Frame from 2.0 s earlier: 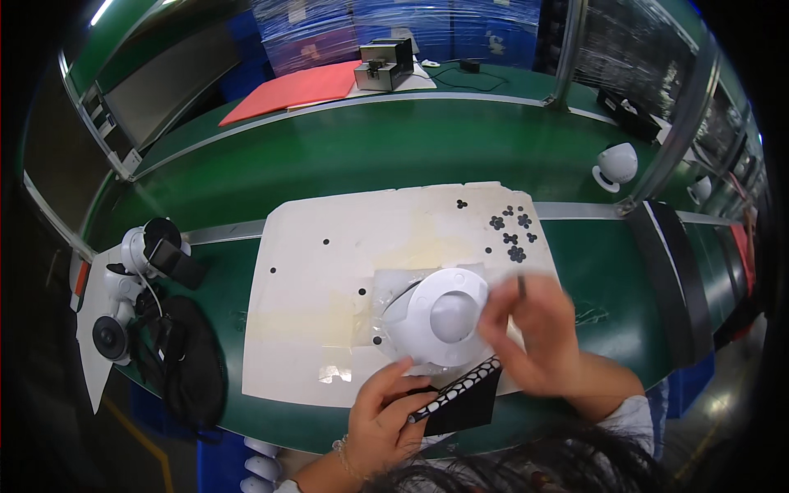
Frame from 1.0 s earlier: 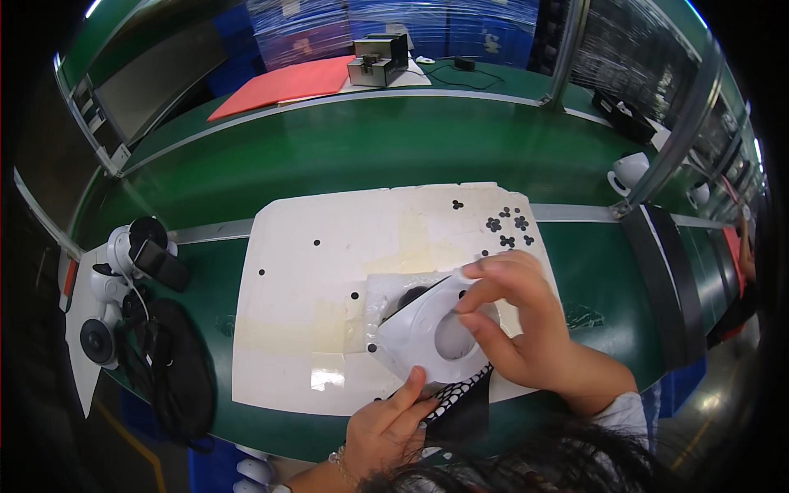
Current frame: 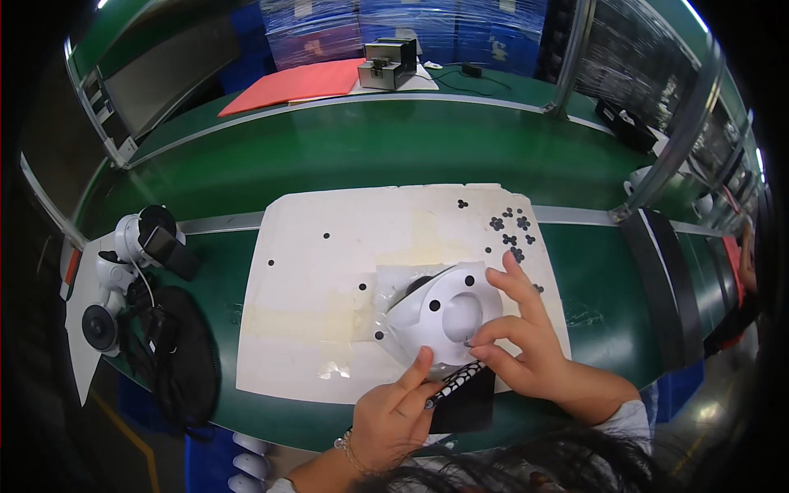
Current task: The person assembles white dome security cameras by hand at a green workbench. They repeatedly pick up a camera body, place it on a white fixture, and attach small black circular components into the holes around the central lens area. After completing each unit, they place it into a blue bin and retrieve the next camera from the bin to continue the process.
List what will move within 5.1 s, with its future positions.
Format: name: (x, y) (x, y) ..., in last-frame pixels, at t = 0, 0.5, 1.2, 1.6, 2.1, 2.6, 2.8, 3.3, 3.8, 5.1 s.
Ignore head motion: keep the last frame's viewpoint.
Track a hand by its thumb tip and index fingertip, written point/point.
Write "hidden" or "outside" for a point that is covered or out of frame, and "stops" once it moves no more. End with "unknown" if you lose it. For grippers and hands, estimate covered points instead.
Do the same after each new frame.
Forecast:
white dome camera: (441, 316) (443, 314) (446, 313) (449, 315) (448, 315) (470, 247) (516, 149) (598, 210) stops
black adhesive pad sheet with backing: (465, 397) (463, 401) (455, 401) (462, 392) (462, 393) (382, 375) (315, 315) stops
white dome camera: hidden hidden hidden hidden hidden hidden hidden outside (247, 485) (204, 367)
small black round pad: (469, 343) (459, 357) (457, 355) (456, 354) (456, 354) hidden hidden hidden hidden hidden
left hand: (422, 402)/(434, 386) (426, 398)/(429, 389) (424, 396)/(429, 384) (423, 399)/(427, 385) (423, 400)/(425, 389) (331, 359)/(323, 320) (282, 309)/(278, 294) (191, 485)/(182, 486) (253, 478)/(233, 483) (192, 381)/(151, 345)
right hand: (479, 352)/(475, 338) (470, 355)/(470, 353) (451, 401)/(454, 393) (497, 335)/(494, 328) (499, 339)/(499, 323) (530, 230)/(515, 223) (516, 184)/(510, 173) (531, 212)/(525, 196) (602, 275)/(599, 253) (511, 423)/(500, 426)

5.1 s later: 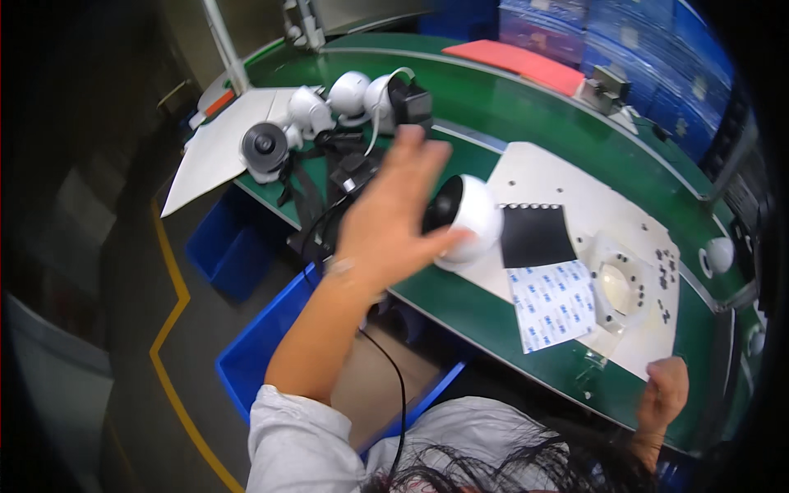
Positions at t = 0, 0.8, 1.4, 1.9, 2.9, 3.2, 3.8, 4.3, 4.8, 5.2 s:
black adhesive pad sheet with backing: (538, 239) (538, 239) (538, 239) (538, 239) (538, 239) (538, 239) (566, 258) (631, 414) (615, 348) (620, 340)
white dome camera: (464, 219) (500, 194) stops
white dome camera: hidden (290, 368) (445, 264) (447, 248) stops
white dome camera: (328, 339) (328, 339) (328, 339) (328, 339) (503, 364) (615, 311) (621, 283) (654, 279) stops
left hand: (423, 228)/(408, 170) (297, 382)/(264, 365) (455, 298)/(431, 213) (294, 332)/(269, 334) (524, 410)/(543, 320) (595, 352)/(602, 274) (579, 238)/(576, 228) (666, 387)/(673, 363) (610, 345)/(606, 306) (604, 321)/(597, 315)
right hand: (654, 376)/(655, 369) (669, 345)/(669, 337) (677, 366)/(679, 361) (671, 362)/(670, 353) (594, 426)/(601, 287) (645, 363)/(683, 265) (634, 318)/(650, 246) (646, 431)/(693, 313) (652, 341)/(660, 313) (664, 338)/(666, 318)

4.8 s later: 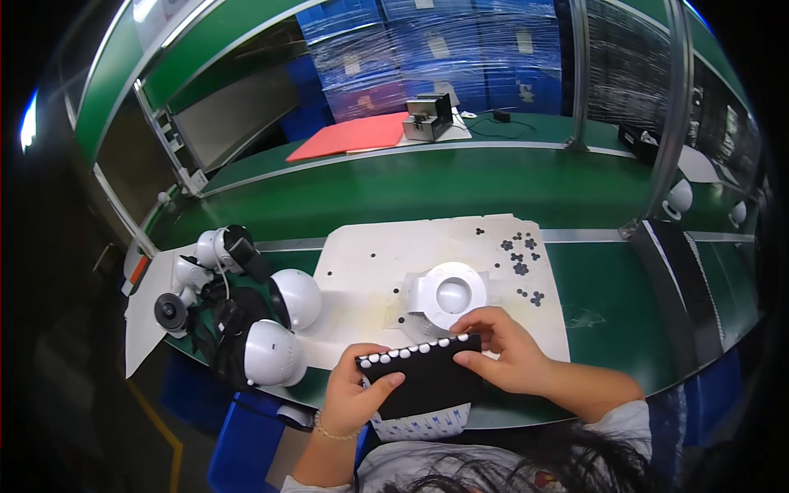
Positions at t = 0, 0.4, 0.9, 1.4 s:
black adhesive pad sheet with backing: (422, 377) (434, 364) (434, 355) (436, 357)
left hand: (401, 379)/(383, 350) (402, 359)/(394, 357) (403, 359)/(395, 350) (410, 364)/(405, 353)
right hand: (460, 355)/(458, 326) (477, 346)/(472, 325) (488, 336)/(479, 322) (461, 352)/(455, 326)

